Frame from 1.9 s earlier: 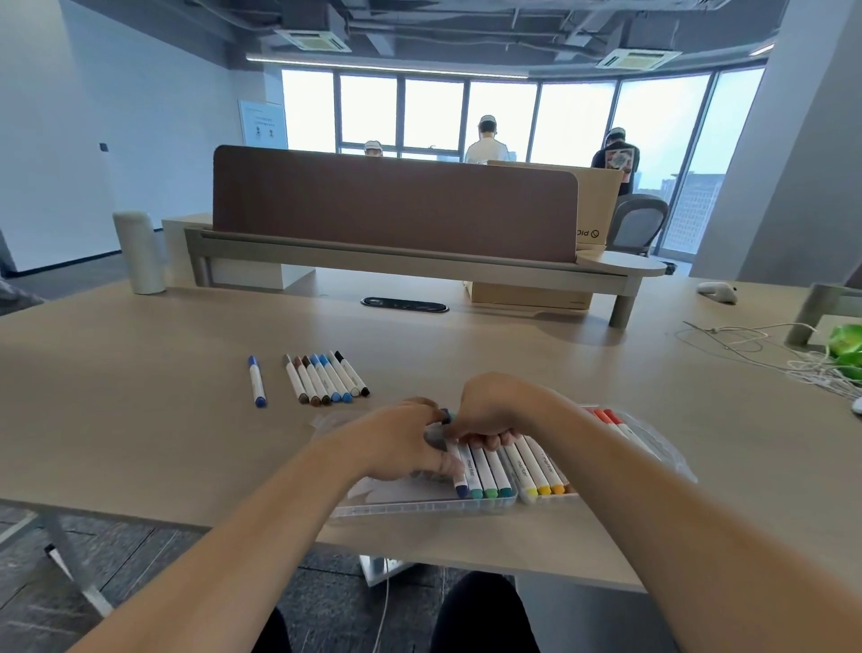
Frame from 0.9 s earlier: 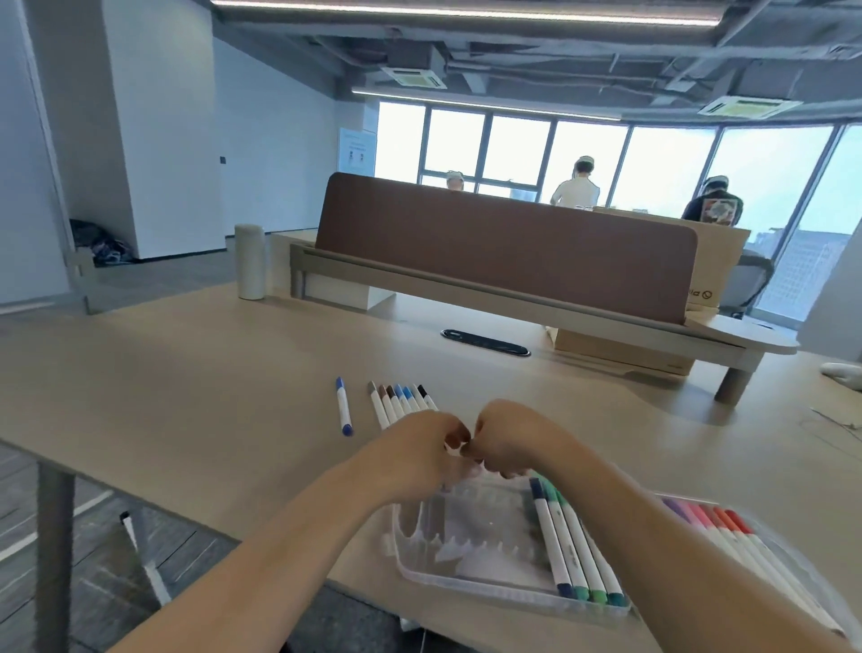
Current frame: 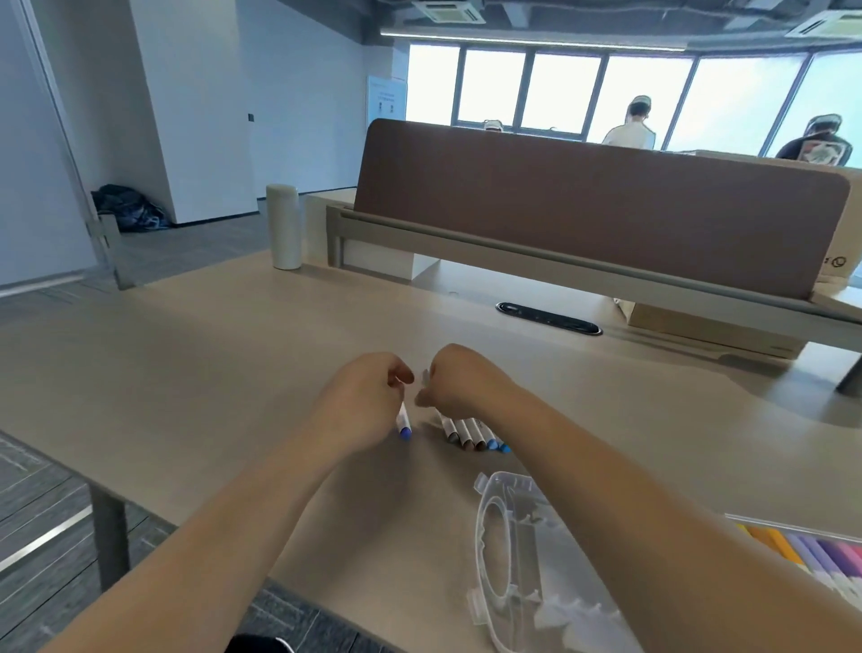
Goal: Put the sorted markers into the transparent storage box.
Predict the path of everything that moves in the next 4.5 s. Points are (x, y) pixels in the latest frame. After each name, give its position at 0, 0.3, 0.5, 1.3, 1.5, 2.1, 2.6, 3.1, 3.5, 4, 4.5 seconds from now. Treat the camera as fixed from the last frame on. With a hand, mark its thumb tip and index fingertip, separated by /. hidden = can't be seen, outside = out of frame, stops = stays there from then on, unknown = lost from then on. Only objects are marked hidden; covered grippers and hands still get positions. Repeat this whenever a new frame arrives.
royal-blue-capped marker: (401, 411) (397, 403) (398, 411) (679, 607) (682, 602) (675, 611) (672, 611) stops
left hand: (390, 379)/(410, 374) (361, 391)/(377, 385) (361, 392)/(376, 385) (652, 546)/(667, 506) (713, 597)/(686, 545) (714, 645)/(676, 542) (710, 646)/(663, 585) (631, 501)/(619, 474) (469, 399)/(485, 405) (448, 383)/(465, 388) (455, 392)/(467, 393)
right hand: (418, 399)/(443, 397) (392, 413)/(410, 407) (410, 419)/(413, 412) (665, 566)/(702, 615) (670, 558)/(730, 617) (669, 562)/(726, 614) (662, 566)/(732, 628) (638, 510)/(671, 540) (514, 434)/(529, 438) (496, 410)/(509, 409) (491, 416)/(501, 415)

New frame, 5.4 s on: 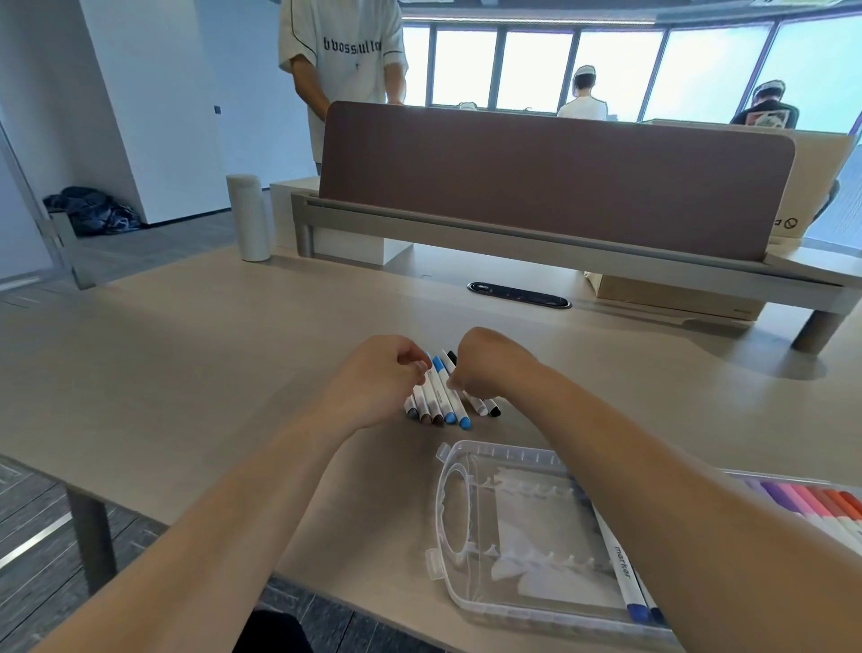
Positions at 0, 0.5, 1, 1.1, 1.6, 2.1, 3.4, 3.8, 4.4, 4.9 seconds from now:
bright-blue-capped marker: (451, 393) (453, 395) (582, 470) (599, 503) (594, 538) (592, 544) stops
light-blue-capped marker: (439, 392) (439, 392) (439, 392) (439, 392) (439, 392) (439, 392) (529, 442) (578, 537) (576, 538) (576, 547)
left hand: (416, 359)/(429, 362) (413, 365)/(424, 370) (547, 461)/(545, 426) (567, 486)/(573, 445) (623, 562)/(591, 498) (592, 485)/(570, 447) (493, 415)/(505, 404) (569, 515)/(554, 487) (621, 582)/(587, 516) (553, 472)/(541, 428)
right hand: (454, 378)/(467, 381) (451, 385)/(458, 386) (592, 468)/(616, 498) (611, 499)/(637, 527) (588, 523)/(647, 552) (575, 478)/(607, 513) (534, 437)/(548, 463) (555, 501)/(617, 537) (564, 513)/(591, 523) (551, 470)/(579, 499)

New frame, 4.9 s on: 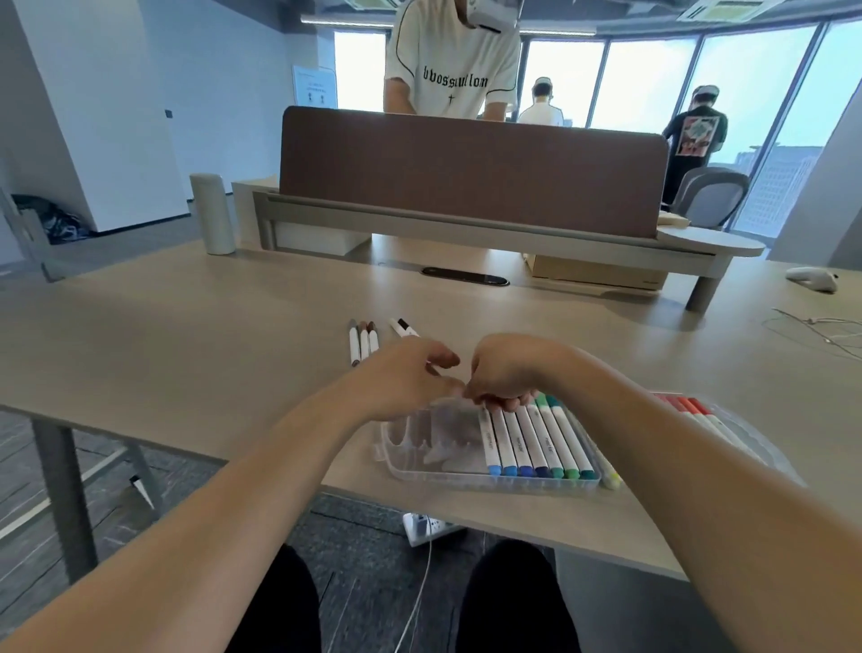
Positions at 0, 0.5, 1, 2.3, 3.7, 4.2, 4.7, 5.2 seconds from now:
dark-brown-capped marker: (373, 342) (373, 342) (382, 341) (474, 434) stops
brown-capped marker: (364, 343) (364, 343) (364, 343) (364, 343) (364, 343) (364, 343) (373, 340) (450, 400)
left hand: (466, 383)/(461, 359) (348, 317)/(360, 322) (356, 328)/(366, 334) (492, 460)/(466, 394) (469, 401)/(455, 366) (340, 330)/(352, 334) (342, 336)/(354, 341) (422, 387)/(438, 370)
right hand: (470, 390)/(487, 404) (391, 344)/(394, 354) (390, 344)/(397, 355) (466, 416)/(497, 426) (463, 392)/(479, 408) (381, 345)/(381, 351) (380, 346)/(385, 352) (456, 411)/(470, 424)

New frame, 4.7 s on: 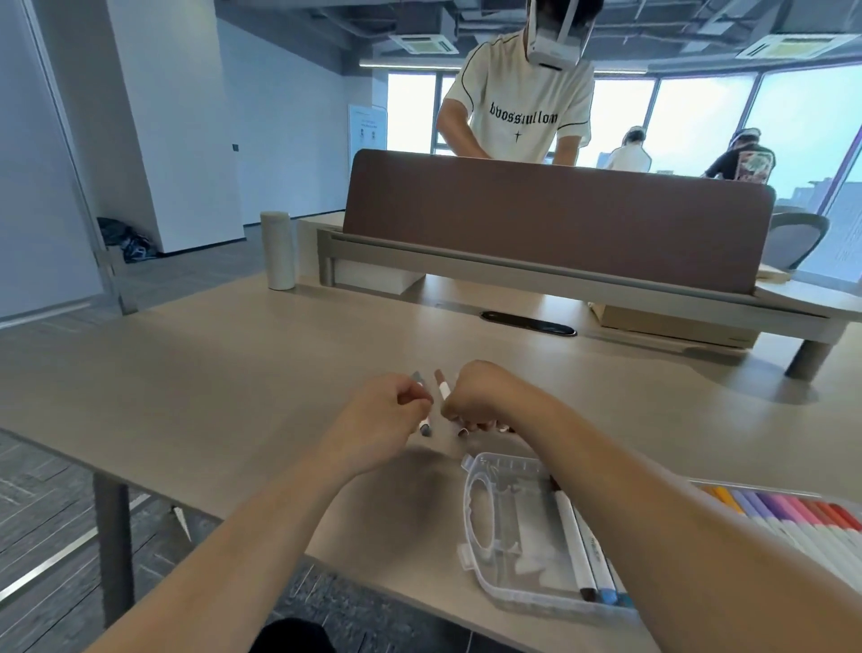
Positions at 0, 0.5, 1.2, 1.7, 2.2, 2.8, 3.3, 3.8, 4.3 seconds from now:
brown-capped marker: (450, 404) (553, 497) (556, 531) stops
gray-capped marker: (422, 404) (422, 404) (422, 404) (422, 404) (424, 403) (426, 402) (536, 476) (544, 531) (539, 530)
left hand: (421, 403)/(434, 409) (516, 476)/(531, 452) (580, 549)/(558, 511) (583, 569)/(562, 520) (456, 411)/(470, 410) (395, 399)/(409, 400) (495, 457)/(500, 428) (562, 546)/(548, 509) (552, 548)/(545, 506)
right hand: (456, 411)/(465, 420) (561, 512)/(583, 535) (564, 506)/(606, 534) (557, 506)/(601, 533) (492, 436)/(503, 452) (428, 408)/(433, 415) (538, 476)/(561, 502) (553, 508)/(588, 539) (542, 507)/(579, 528)

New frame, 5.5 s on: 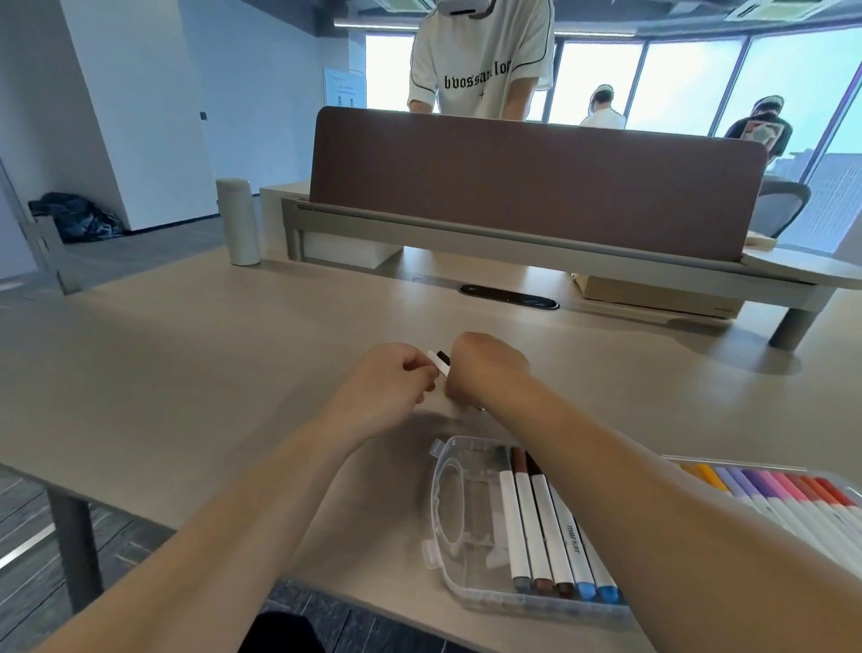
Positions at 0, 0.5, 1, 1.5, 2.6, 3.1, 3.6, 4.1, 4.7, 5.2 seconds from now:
all-white marker: (450, 376) (454, 384) (492, 479) (499, 520) stops
black-capped marker: (461, 376) (461, 376) (461, 376) (461, 376) (468, 379) (480, 441) (475, 501) (470, 504) (463, 489) (463, 489)
left hand: (428, 367)/(438, 379) (432, 374)/(440, 386) (458, 447)/(473, 420) (516, 536)/(502, 483) (450, 377)/(457, 377) (450, 414)/(465, 385) (493, 531)/(481, 498) (490, 540)/(475, 497) (825, 535)/(812, 502) outside
right hand: (459, 374)/(463, 375) (460, 387)/(465, 385) (490, 470)/(511, 495) (500, 499)/(534, 522) (475, 385)/(487, 383) (486, 450)/(501, 471) (486, 492)/(522, 515) (481, 493)/(516, 522) outside/(854, 544) outside

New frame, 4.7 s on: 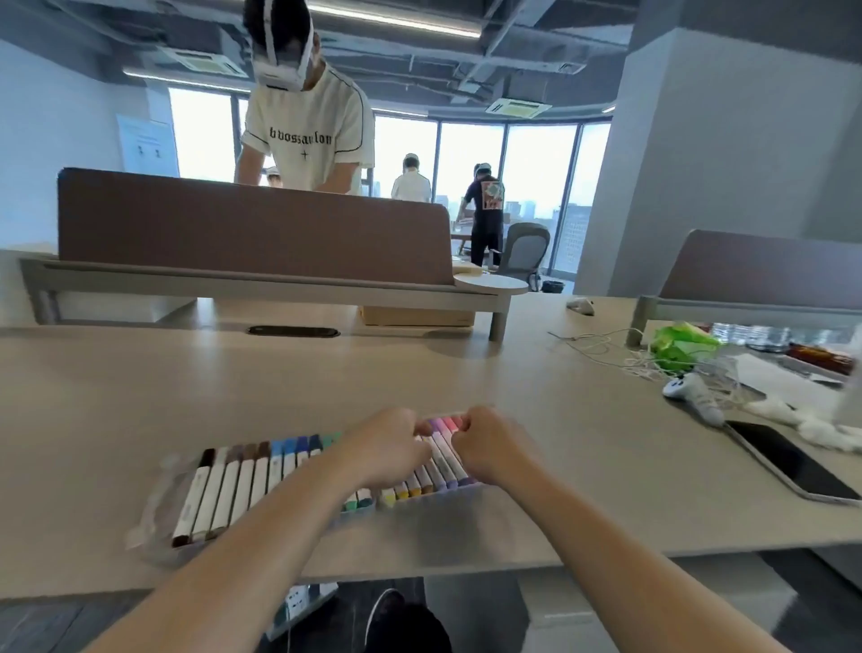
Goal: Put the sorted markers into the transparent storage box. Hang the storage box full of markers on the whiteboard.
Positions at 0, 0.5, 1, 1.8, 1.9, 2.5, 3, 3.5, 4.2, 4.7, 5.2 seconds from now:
transparent marker storage box: (343, 478) (360, 479) (374, 443) (256, 468) (258, 473) (250, 467) (118, 391) (102, 394) stops
left hand: (427, 439)/(436, 425) (499, 474)/(485, 450) (482, 333)/(473, 362) (179, 407)/(181, 435) (168, 430)/(166, 451) (149, 416)/(146, 445) (71, 277)/(64, 303) (20, 276)/(44, 312) (16, 300)/(30, 311) (20, 306)/(36, 315) (17, 300)/(43, 312)
right hand: (461, 433)/(459, 444) (518, 430)/(524, 432) (491, 328)/(471, 343) (223, 390)/(231, 414) (220, 397)/(225, 419) (212, 389)/(224, 397) (155, 310)/(161, 324) (152, 281)/(143, 311) (157, 283)/(149, 313) (170, 277)/(152, 311) (147, 279)/(151, 307)

